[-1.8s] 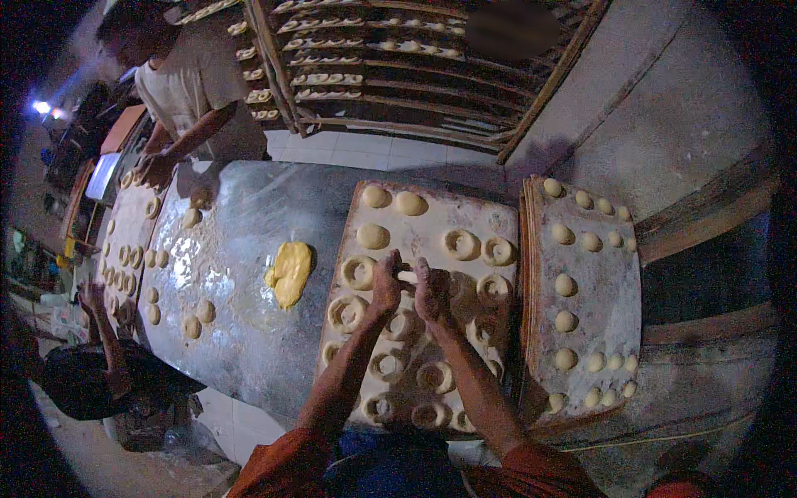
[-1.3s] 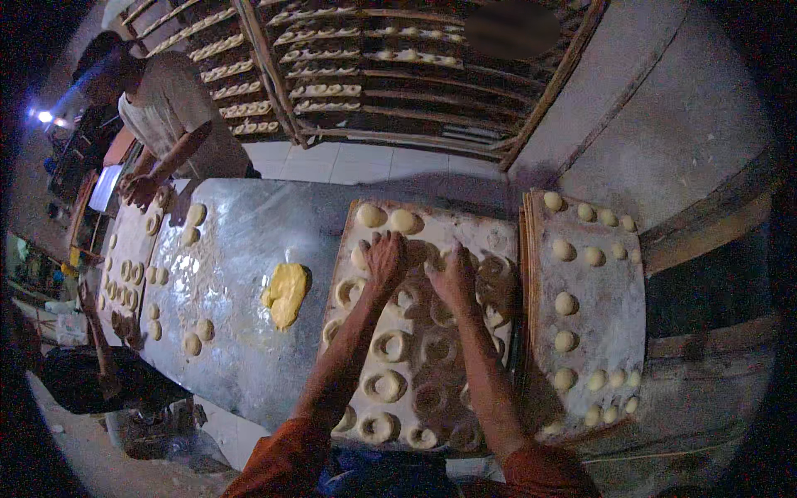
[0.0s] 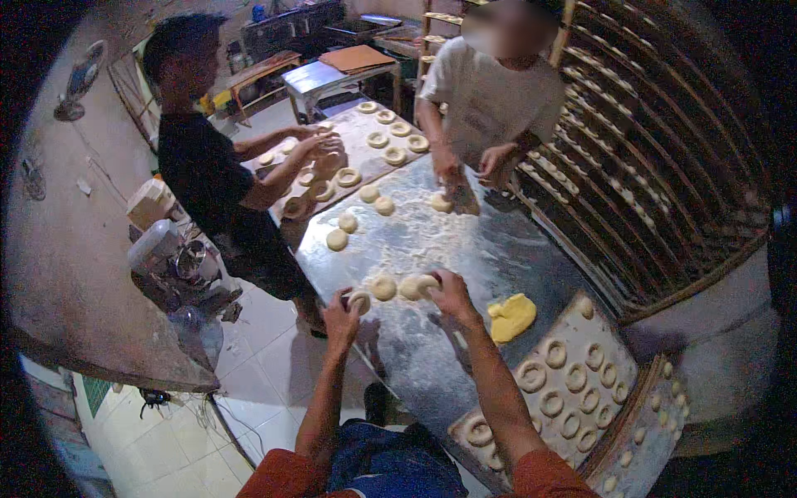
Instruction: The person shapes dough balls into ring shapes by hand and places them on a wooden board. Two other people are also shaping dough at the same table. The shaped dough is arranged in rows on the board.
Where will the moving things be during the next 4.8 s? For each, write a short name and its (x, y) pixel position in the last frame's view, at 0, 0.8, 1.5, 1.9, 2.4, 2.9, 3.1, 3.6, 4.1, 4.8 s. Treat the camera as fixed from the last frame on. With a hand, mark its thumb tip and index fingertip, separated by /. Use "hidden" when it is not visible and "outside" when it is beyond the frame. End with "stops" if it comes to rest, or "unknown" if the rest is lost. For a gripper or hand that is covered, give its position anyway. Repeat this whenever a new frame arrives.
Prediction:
dough piece: (427, 286) (419, 308) (523, 344) (555, 361) (576, 352) (574, 327) stops
dough piece: (585, 306) (585, 306) (585, 306) (585, 306) (585, 306) (585, 306) (580, 305) (562, 321) (528, 357) (544, 364)
left hand: (359, 302)/(350, 291) (421, 307)/(422, 302) (516, 340)/(510, 338) (562, 349)/(565, 351) (579, 343)/(577, 339) (560, 303)/(554, 300) (552, 316)/(549, 301) (555, 324)/(553, 314) (520, 354)/(525, 334) (542, 342)/(534, 349)
right hand: (427, 289)/(430, 275) (427, 314)/(436, 293) (528, 341)/(514, 347) (543, 359)/(545, 351) (574, 350)/(570, 349) (572, 320)/(584, 313) (571, 305)/(586, 296) (554, 328)/(568, 312) (552, 335)/(535, 327) (555, 354)/(547, 347)

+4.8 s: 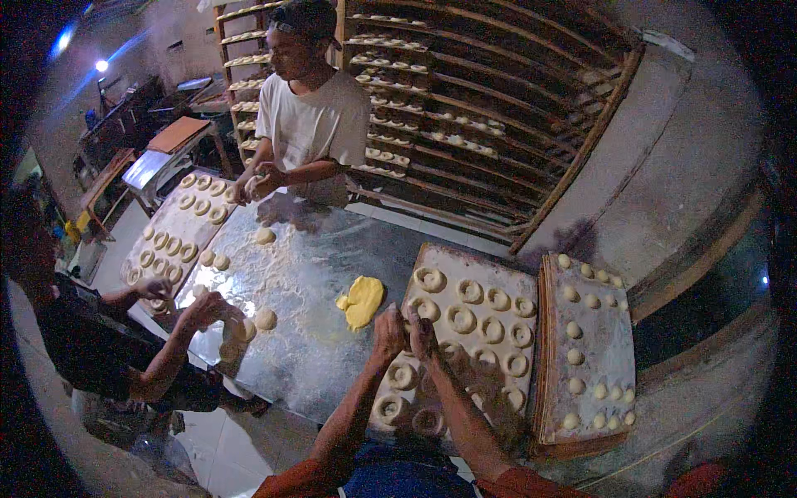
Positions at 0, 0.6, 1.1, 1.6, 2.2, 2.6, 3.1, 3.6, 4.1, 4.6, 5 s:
dough piece: (229, 352) (229, 352) (229, 352) (229, 352) (229, 352) (232, 351) (288, 350) (329, 365) (382, 351) (426, 333) (443, 323)
dough piece: (406, 325) (430, 304) (435, 305) (433, 253) stops
left hand: (396, 307)/(395, 317) (423, 296)/(421, 289) (427, 292)/(423, 288) (421, 254)/(416, 247) (422, 260)/(413, 248) (227, 350)/(214, 342) (283, 352)/(287, 347) (320, 360)/(325, 354) (364, 337)/(362, 331) (416, 319)/(419, 321) (431, 304)/(437, 314)
right hand: (415, 311)/(408, 309) (429, 302)/(423, 303) (442, 293)/(435, 302) (438, 253)/(439, 251) (460, 330)/(472, 311) (433, 367)/(436, 352) (300, 358)/(302, 341) (331, 364)/(323, 341) (396, 335)/(384, 341) (434, 320)/(422, 331) (459, 308)/(444, 315)

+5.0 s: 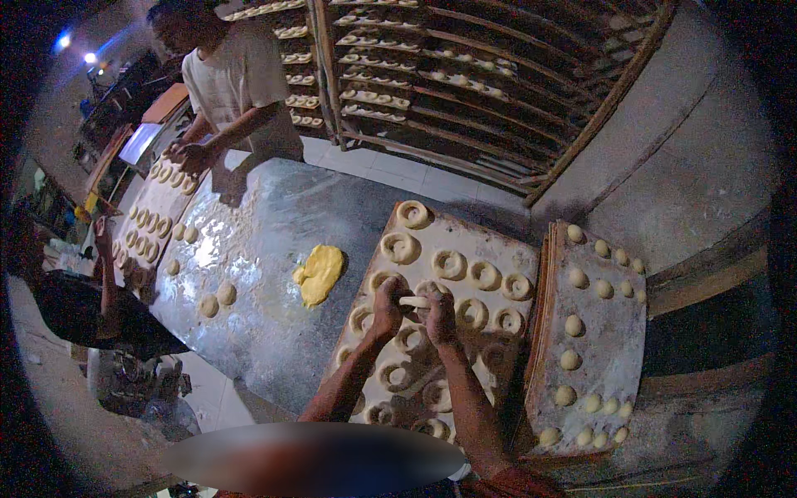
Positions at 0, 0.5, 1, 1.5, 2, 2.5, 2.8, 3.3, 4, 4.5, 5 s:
dough piece: (413, 301) (426, 290) (442, 264) (455, 231) stops
dough piece: (208, 305) (208, 305) (208, 305) (208, 305) (208, 306) (250, 331) (257, 343) (271, 348) (346, 329) (398, 308) (482, 265)
left hand: (397, 280)/(405, 291) (416, 273)/(412, 273) (437, 252)/(427, 250) (427, 252)/(420, 229) (223, 310)/(217, 309) (248, 331)/(255, 324) (256, 345)/(261, 338) (255, 344)/(254, 333) (332, 318)/(339, 328) (383, 286)/(389, 291) (478, 252)/(470, 240)
right hand: (434, 285)/(417, 291) (441, 270)/(421, 289) (456, 246)/(444, 258) (465, 247)/(475, 229) (443, 272)/(458, 252) (263, 338)/(269, 323) (268, 349)/(271, 327) (294, 329)/(292, 340) (361, 323)/(362, 313) (407, 298)/(405, 301) (494, 255)/(493, 250)

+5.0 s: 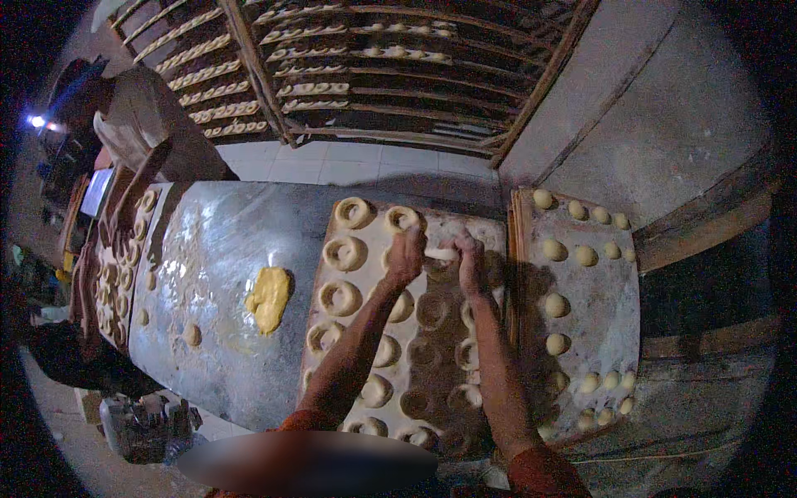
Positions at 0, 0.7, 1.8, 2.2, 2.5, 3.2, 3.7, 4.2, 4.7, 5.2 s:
dough piece: (440, 254) (451, 228) stops
dough piece: (192, 334) (192, 334) (229, 368) (229, 386) (252, 377) (313, 355) (379, 313) (461, 250) (487, 238) (487, 238)
left hand: (432, 240)/(421, 228) (324, 324)/(320, 311) (218, 382)/(223, 372) (219, 400)/(214, 377) (221, 376)/(228, 368) (294, 347)/(293, 337) (358, 295)/(368, 304) (450, 228)/(448, 236) (467, 228)/(464, 210) (469, 226)/(466, 207)
right hand: (451, 241)/(450, 235) (450, 247)/(463, 234) (228, 375)/(228, 357) (226, 378)/(225, 365) (254, 358)/(258, 366) (311, 335)/(310, 339) (394, 299)/(389, 298) (476, 248)/(480, 236) (482, 320)/(499, 299) (458, 432)/(468, 421)

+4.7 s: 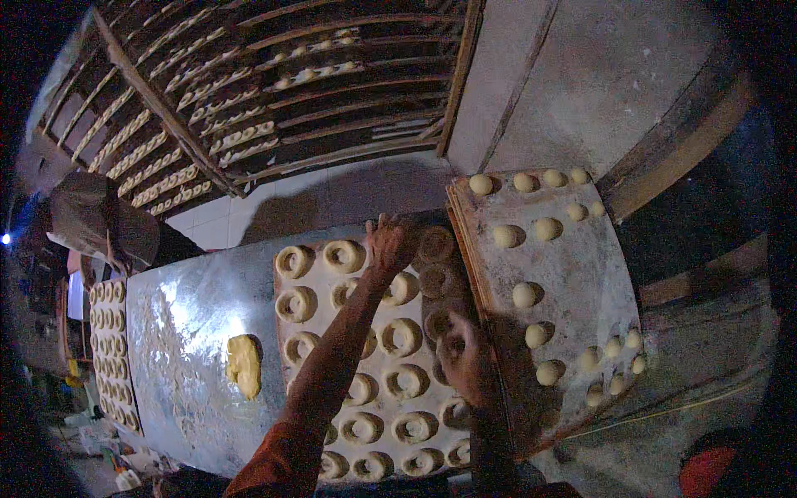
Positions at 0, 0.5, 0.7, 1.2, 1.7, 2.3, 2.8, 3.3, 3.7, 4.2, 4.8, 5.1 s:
dough ring: (346, 295) (346, 295) (346, 295) (346, 295) (346, 295) (346, 295) (346, 295) (320, 227) (331, 170) (332, 181) (363, 158) (362, 147)
dough piece: (344, 256) (344, 256) (344, 256) (344, 256) (344, 256) (344, 256) (344, 256) (309, 188) (324, 136) (326, 133) (356, 120) (352, 113)
dough piece: (295, 304) (295, 304) (295, 304) (295, 304) (295, 304) (295, 304) (295, 304) (260, 244) (271, 179) (265, 186) (285, 173) (283, 164)
dough piece: (294, 261) (294, 261) (294, 261) (294, 261) (294, 261) (294, 261) (294, 261) (257, 201) (270, 142) (268, 140) (290, 132) (285, 124)
dough piece: (393, 247) (393, 247) (393, 247) (393, 247) (393, 247) (393, 247) (393, 247) (364, 170) (377, 129) (391, 124) (415, 112) (414, 103)
dough piece: (433, 244) (433, 244) (433, 244) (433, 244) (433, 244) (433, 244) (433, 244) (413, 160) (425, 128) (447, 125) (465, 114) (461, 105)
wooden board of dough rings: (377, 355) (377, 355) (377, 355) (377, 355) (377, 355) (377, 355) (377, 355) (361, 299) (360, 258) (356, 304) (393, 262) (392, 250)
left hand: (413, 240)/(405, 221) (417, 234)/(409, 217) (396, 278)/(388, 267) (308, 482)/(309, 475) (306, 452)/(299, 443) (300, 431)/(290, 418) (294, 442)/(291, 435) (288, 404)/(279, 402) (269, 363)/(268, 359) (316, 420)/(294, 368) (310, 431)/(302, 366) (315, 423)/(301, 359)
right hand: (447, 336)/(459, 310) (464, 443)/(472, 429) (470, 454)/(483, 440) (477, 450)/(496, 436) (506, 410)/(510, 390) (513, 413)/(485, 399) (509, 409)/(506, 392) (514, 346)/(523, 324) unknown

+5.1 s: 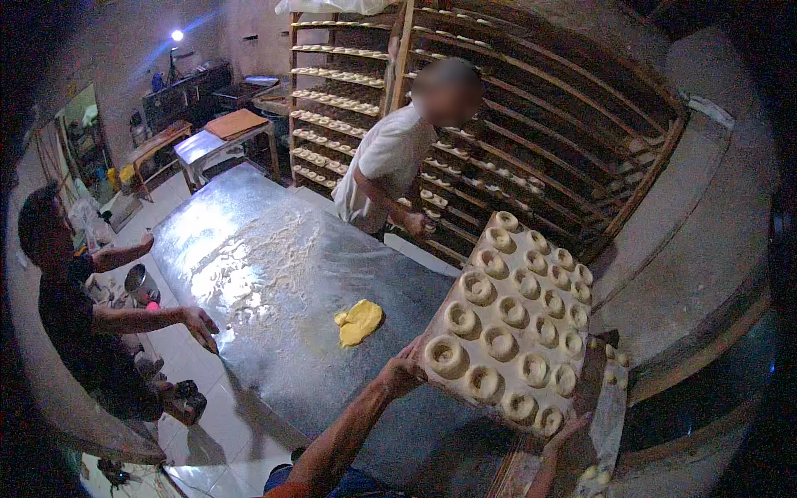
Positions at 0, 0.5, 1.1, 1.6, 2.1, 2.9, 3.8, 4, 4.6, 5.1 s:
dough piece: (537, 242) (525, 230) hidden hidden hidden hidden hidden hidden hidden hidden
dough piece: (564, 258) (554, 244) hidden hidden hidden hidden hidden hidden hidden hidden
wooden board of dough rings: (521, 317) (516, 302) (483, 289) (516, 199) (516, 199) hidden hidden hidden hidden hidden
wooden board of dough balls: (603, 417) (603, 417) (603, 417) (562, 425) (564, 426) (430, 398) stops
dough ball: hidden hidden hidden hidden (501, 468) (308, 452) (340, 454) (340, 450) (324, 442) (243, 314)
dough ball: hidden hidden hidden hidden (539, 487) (369, 486) (384, 485) (383, 481) (363, 480) (278, 300)
left hand: (419, 373)/(436, 336) (413, 374)/(414, 340) (369, 330)/(359, 315) (447, 389)/(453, 381) (474, 466)/(477, 456) (288, 435)/(285, 439) (310, 443)/(305, 437) (329, 451)/(334, 435) (323, 446)/(318, 431) (260, 320)/(255, 310)
right hand: (585, 418)/(591, 408) (580, 410)/(588, 400) (551, 343)/(554, 333) (611, 449)/(617, 449) (610, 448)/(616, 446) (491, 452)/(497, 447) (419, 478)/(433, 465) (385, 483)/(401, 472) (357, 480)/(367, 468) (279, 306)/(284, 291)

